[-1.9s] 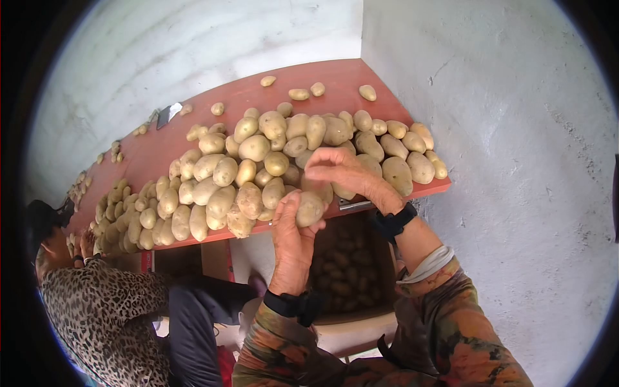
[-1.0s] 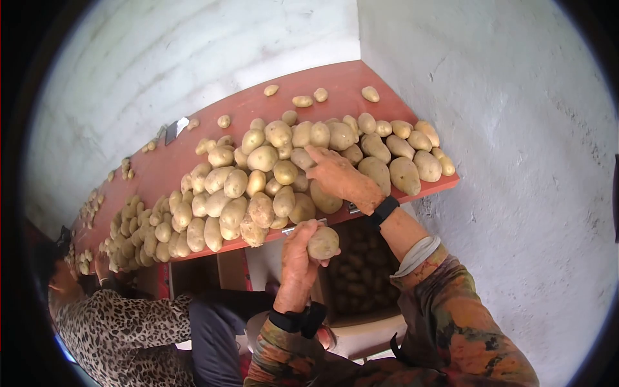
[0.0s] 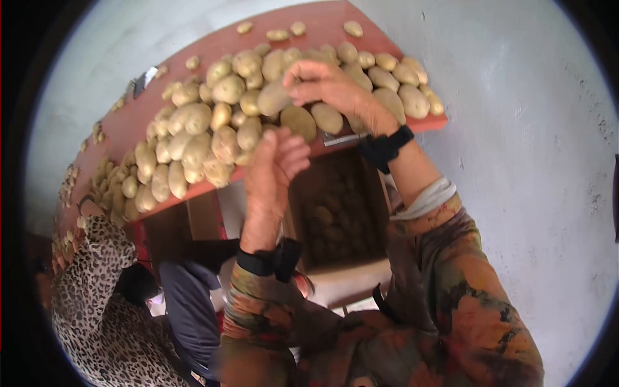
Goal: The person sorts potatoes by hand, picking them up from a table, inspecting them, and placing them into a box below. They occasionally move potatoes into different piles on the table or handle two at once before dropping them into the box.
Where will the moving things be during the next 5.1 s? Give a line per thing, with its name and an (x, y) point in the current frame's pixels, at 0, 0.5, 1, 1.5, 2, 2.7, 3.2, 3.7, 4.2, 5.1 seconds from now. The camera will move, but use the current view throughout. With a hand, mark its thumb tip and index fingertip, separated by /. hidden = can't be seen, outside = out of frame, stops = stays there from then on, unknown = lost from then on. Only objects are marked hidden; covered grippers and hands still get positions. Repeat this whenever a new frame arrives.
oblong tan potato: (275, 97) (310, 151) (337, 151) (331, 162) hidden hidden hidden hidden hidden hidden
slender pale potato: (292, 58) (292, 58) (292, 58) (292, 58) (292, 58) (298, 74) (286, 83) (293, 159) (318, 185) hidden
left hand: (267, 134)/(288, 132) (274, 135)/(286, 133) (340, 158)/(340, 154) (343, 171)/(340, 162) (329, 167)/(329, 162) (321, 159)/(324, 156) (274, 133)/(286, 132) (278, 134)/(298, 144) (323, 154)/(329, 156) (299, 139)/(306, 134)
right hand: (293, 93)/(287, 89) (297, 87)/(285, 90) (318, 49)/(309, 51) (324, 44)/(316, 41) (297, 76)/(286, 46) (310, 84)/(302, 65) (283, 87)/(282, 76) (278, 99)/(280, 101) (348, 51)/(340, 61) (322, 78)/(326, 85)

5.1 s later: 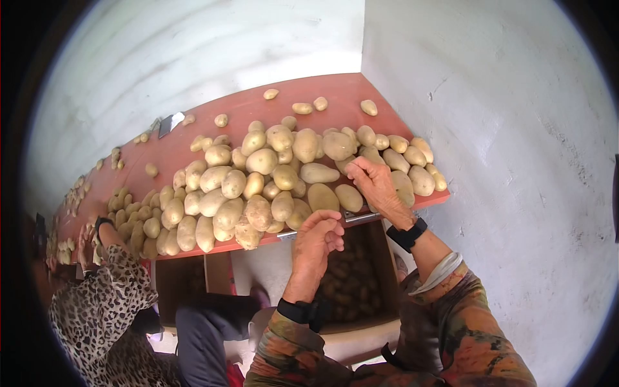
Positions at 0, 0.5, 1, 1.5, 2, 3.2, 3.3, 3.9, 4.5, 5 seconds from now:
smooth golden potato: (285, 177) (285, 177) (285, 177) (293, 169) (307, 170) (334, 258) (335, 261) hidden hidden hidden
oval tan potato: (282, 206) (282, 206) (282, 206) (282, 206) (282, 206) (282, 206) (282, 206) (282, 206) (282, 209) (298, 184)
left hand: (332, 220)/(338, 216) (307, 221)/(310, 214) (300, 224)/(301, 219) (304, 224)/(308, 218) (303, 220)/(310, 218) (334, 232)/(337, 243) (330, 230)/(335, 240) (308, 221)/(319, 225) (310, 224)/(317, 229) (295, 223)/(310, 223)
right hand: (351, 167)/(353, 172) (316, 194)/(311, 176) (301, 201)/(280, 186) (304, 183)/(301, 162) (313, 176)/(310, 165) (314, 194)/(307, 193) (313, 194)/(307, 193) (304, 198)/(297, 187) (292, 223)/(276, 200) (301, 184)/(299, 169)

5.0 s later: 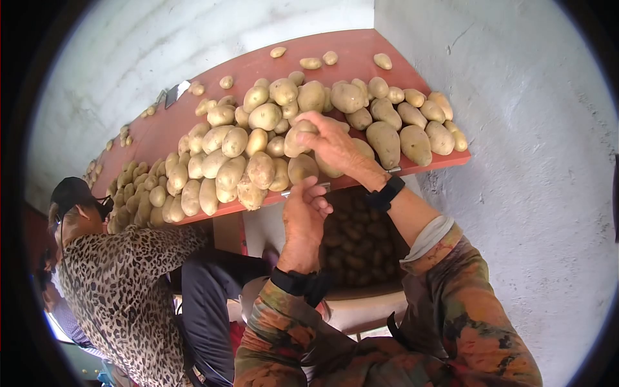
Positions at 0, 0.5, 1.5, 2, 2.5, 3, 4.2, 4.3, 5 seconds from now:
oval tan potato: (300, 137) (322, 187) hidden hidden hidden hidden hidden hidden hidden
mottled brownish potato: (261, 169) (261, 169) (261, 169) (261, 169) (261, 169) (272, 167) (342, 218) (352, 225) hidden
left hand: (297, 179)/(314, 180) (296, 176)/(325, 178) (345, 189)/(352, 193) (332, 183)/(339, 183) (249, 189)/(251, 187) (258, 181)/(258, 176) (313, 175)/(320, 173) (321, 176)/(328, 174) (325, 177)/(332, 175)
right hand: (301, 137)/(299, 121) (301, 157)/(305, 168) (320, 127)/(316, 135) (307, 135)/(306, 136) (278, 167)/(268, 146) (276, 182)/(263, 154) (346, 230)/(351, 218) (346, 224)/(348, 212) (344, 219)/(339, 213)

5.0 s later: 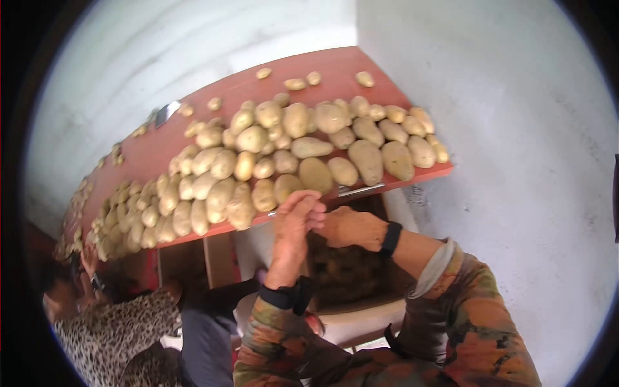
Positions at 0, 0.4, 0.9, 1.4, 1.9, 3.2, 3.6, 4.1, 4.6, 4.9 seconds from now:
long pale potato: (221, 194) (221, 194) (221, 194) (221, 194) (221, 194) (207, 189) (224, 214) hidden hidden hidden
left hand: (310, 196)/(317, 194) (299, 195)/(307, 192) (285, 190)/(292, 187) (289, 189)/(296, 188) (336, 227)/(340, 225) (235, 200)/(210, 186) (258, 215)/(234, 208) (308, 241)/(293, 231) (238, 180)/(218, 163) (241, 177)/(231, 156)
right hand: (331, 236)/(326, 231) (333, 242)/(327, 233) (327, 261)/(322, 251) (335, 260)/(329, 245) (352, 242)/(348, 229) (363, 235)/(358, 220) (367, 235)/(362, 220) (364, 236)/(361, 222) (363, 239)/(363, 230) (355, 239)/(354, 229)

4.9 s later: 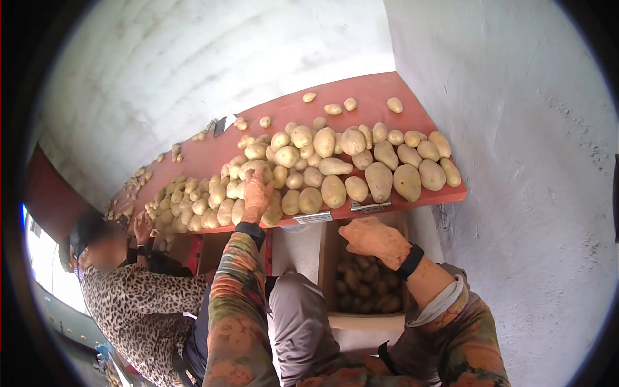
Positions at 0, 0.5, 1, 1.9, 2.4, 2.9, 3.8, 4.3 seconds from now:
plump pale potato: (263, 175) (263, 191) hidden hidden hidden hidden hidden hidden
small yellow potato: (280, 176) (280, 176) (280, 176) (280, 174) (271, 170) (322, 253) hidden hidden
left hand: (273, 185)/(267, 168) (254, 191)/(257, 185) (323, 254)/(327, 250) (282, 179)/(278, 168) (278, 178)/(268, 168) (327, 261)/(324, 251) (300, 172)/(293, 154) (298, 169)/(289, 151)

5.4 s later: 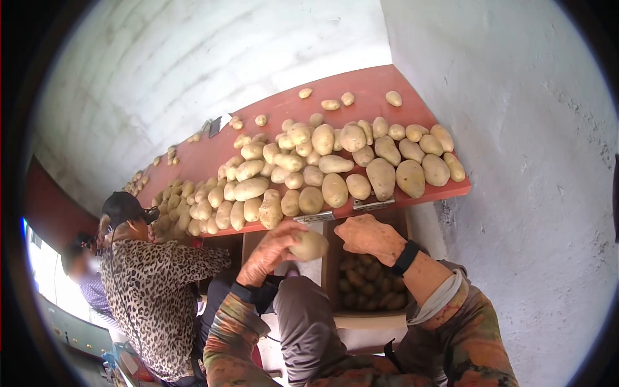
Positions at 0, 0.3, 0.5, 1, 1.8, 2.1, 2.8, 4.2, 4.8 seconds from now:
large yellowish potato: (299, 134) (299, 134) (299, 134) (299, 134) (299, 134) (299, 134) (299, 134) (291, 203) hidden
left hand: (298, 240)/(306, 230) (307, 242)/(313, 236) (294, 216)/(299, 210) (287, 171)/(280, 153) (287, 175)/(273, 158) (279, 183)/(270, 173) (303, 192)/(302, 184) (273, 196)/(278, 190) (299, 181)/(299, 176)

